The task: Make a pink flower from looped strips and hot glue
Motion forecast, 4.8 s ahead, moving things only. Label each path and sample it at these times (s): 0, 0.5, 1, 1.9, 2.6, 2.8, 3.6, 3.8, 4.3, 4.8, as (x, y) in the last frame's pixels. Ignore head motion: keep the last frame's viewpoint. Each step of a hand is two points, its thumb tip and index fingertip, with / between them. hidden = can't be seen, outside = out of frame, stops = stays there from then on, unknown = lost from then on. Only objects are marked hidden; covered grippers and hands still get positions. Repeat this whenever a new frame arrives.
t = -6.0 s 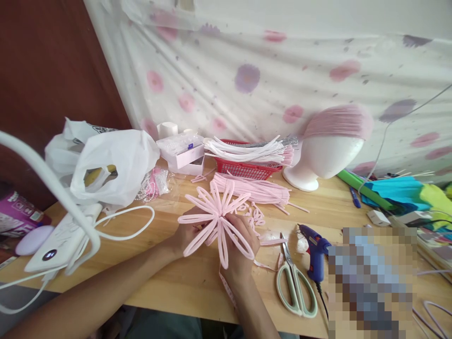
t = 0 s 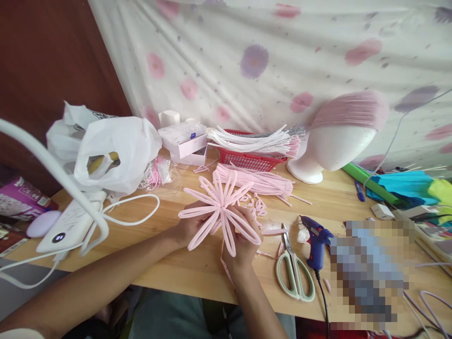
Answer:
pink looped pipe-cleaner flower: (222, 208) (221, 209) (220, 207) (213, 193) (213, 194) (214, 193) (210, 187) (210, 185) (205, 180) (212, 189)
pink looped pipe-cleaner petal: hidden hidden hidden (227, 218) (227, 218) (227, 218) (227, 218) (226, 216) (246, 214) (281, 216)
right hand: (230, 216)/(225, 210) (228, 214)/(223, 212) (225, 214)/(225, 209) (277, 221)/(275, 218) (246, 220)/(242, 220) (261, 231)/(256, 227) (259, 228)/(255, 227) (240, 213)/(232, 215) (255, 217)/(251, 214) (265, 212)/(264, 210)

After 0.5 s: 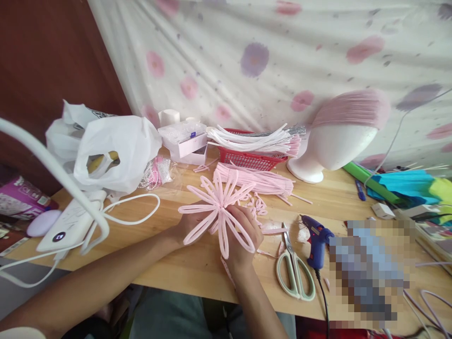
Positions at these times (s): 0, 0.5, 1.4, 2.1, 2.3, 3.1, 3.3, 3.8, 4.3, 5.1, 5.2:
pink looped pipe-cleaner flower: (221, 208) (220, 206) (213, 193) (214, 194) (214, 192) (211, 186) (210, 184) (205, 179) (212, 188) stops
pink looped pipe-cleaner petal: hidden hidden (227, 218) (227, 218) (227, 218) (227, 218) (227, 215) (246, 214) (282, 215) (294, 195) (290, 194)
right hand: (228, 214)/(223, 211) (225, 214)/(225, 209) (278, 221)/(276, 217) (246, 220)/(242, 219) (261, 230)/(256, 227) (260, 227)/(255, 226) (240, 213)/(232, 215) (255, 216)/(251, 214) (265, 211)/(265, 209) (277, 196)/(275, 198) (275, 196)/(272, 198)

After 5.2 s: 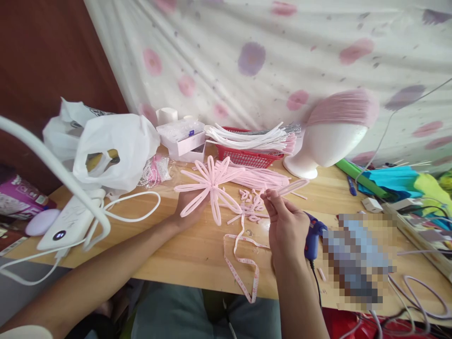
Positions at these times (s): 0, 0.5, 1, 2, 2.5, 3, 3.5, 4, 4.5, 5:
pink looped pipe-cleaner flower: (213, 186) (213, 187) (212, 188) (207, 180) (220, 196) (224, 201) (218, 194) (220, 192) (214, 187) (216, 191)
pink looped pipe-cleaner petal: (286, 188) (282, 189) (309, 169) (311, 161) (241, 189) (247, 197) (253, 194) (252, 194) (287, 198) (249, 194)
left hand: (210, 192)/(215, 197) (210, 192)/(216, 197) (211, 192)/(215, 198) (209, 187)/(212, 195) (220, 202)/(222, 208) (224, 203)/(224, 213) (220, 199)/(223, 203) (219, 194)/(225, 196) (216, 191)/(218, 197) (217, 197)/(219, 201)
right hand: (271, 191)/(269, 194) (272, 189)/(270, 192) (303, 172)/(289, 186) (315, 164)/(303, 177) (249, 190)/(245, 198) (254, 191)/(249, 201) (250, 195)/(248, 200) (251, 197)/(249, 203) (276, 201)/(274, 205) (235, 188)/(235, 195)

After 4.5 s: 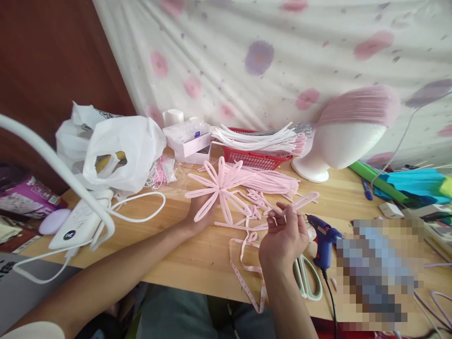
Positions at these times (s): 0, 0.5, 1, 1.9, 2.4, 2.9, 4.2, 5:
pink looped pipe-cleaner flower: (220, 189) (222, 194) (225, 198) (225, 196) (216, 185) (217, 185) (221, 192) (223, 194)
blue hot glue gun: (325, 237) (325, 237) (325, 237) (325, 237) (325, 237) (325, 237) hidden (270, 219)
pink looped pipe-cleaner petal: (298, 203) (258, 199) (252, 198) (263, 199) (267, 218) (260, 226) stops
left hand: (222, 194)/(224, 199) (223, 200)/(225, 204) (226, 206)/(232, 204) (223, 205)/(218, 217) (216, 193)/(212, 208) (217, 196)/(214, 208) (222, 200)/(218, 214) (226, 202)/(221, 217)
right hand: (286, 205)/(284, 209) (242, 191)/(242, 199) (236, 191)/(233, 193) (251, 190)/(248, 197) (253, 210)/(251, 214) (279, 242)/(279, 241) unknown

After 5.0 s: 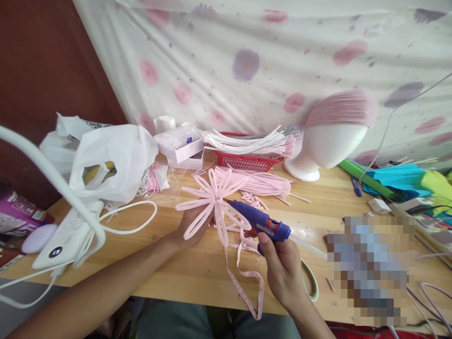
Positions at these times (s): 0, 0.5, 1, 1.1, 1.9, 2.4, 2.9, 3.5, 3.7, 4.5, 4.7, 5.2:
pink looped pipe-cleaner flower: (216, 200) (218, 201) (219, 202) (219, 201) (219, 202) (219, 204) (219, 205) (218, 204) (218, 204) (214, 196) (212, 194) (209, 189)
blue hot glue gun: (263, 223) (264, 221) (264, 222) (264, 222) (264, 223) (269, 224) (264, 228) (265, 228) (264, 229) (324, 233) (319, 232) (318, 235)
left hand: (220, 207)/(215, 223) (217, 212)/(214, 228) (218, 208)/(214, 228) (218, 208)/(213, 228) (219, 209)/(214, 227) (218, 210)/(215, 229) (217, 210)/(216, 228) (219, 209)/(215, 228) (218, 209)/(214, 228) (214, 201)/(212, 219) (212, 199)/(211, 217) (211, 197)/(208, 215)

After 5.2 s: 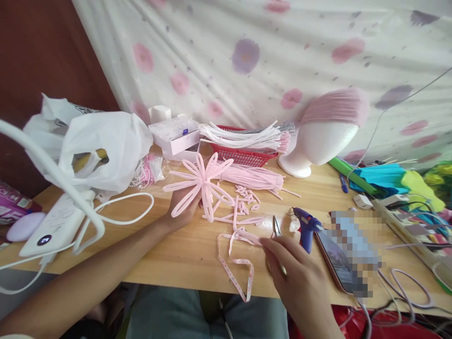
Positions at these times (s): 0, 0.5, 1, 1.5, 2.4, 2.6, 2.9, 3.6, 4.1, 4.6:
pink looped pipe-cleaner flower: (204, 181) (204, 181) (207, 183) (206, 183) (210, 185) (211, 187) (212, 191) (213, 191) (212, 188) (209, 185)
pink looped pipe-cleaner petal: (247, 220) (237, 218) (280, 204) (259, 185) (262, 190) (239, 186) (236, 184) (243, 190) (240, 189) (242, 192)
left hand: (206, 188)/(203, 206) (205, 187)/(203, 205) (207, 188)/(204, 205) (208, 190)/(206, 207) (207, 194)/(206, 208) (208, 196)/(206, 210) (208, 197)/(209, 212) (212, 201)/(213, 214) (212, 197)/(208, 212) (207, 192)/(207, 201)
right hand: (272, 250)/(262, 246) (249, 215)/(241, 221) (278, 207)/(278, 216) (249, 197)/(247, 194) (244, 198)/(247, 202) (228, 202)/(228, 202) (221, 204)/(217, 205) (225, 207)/(225, 205) (231, 204)/(236, 201) (239, 196)/(234, 197)

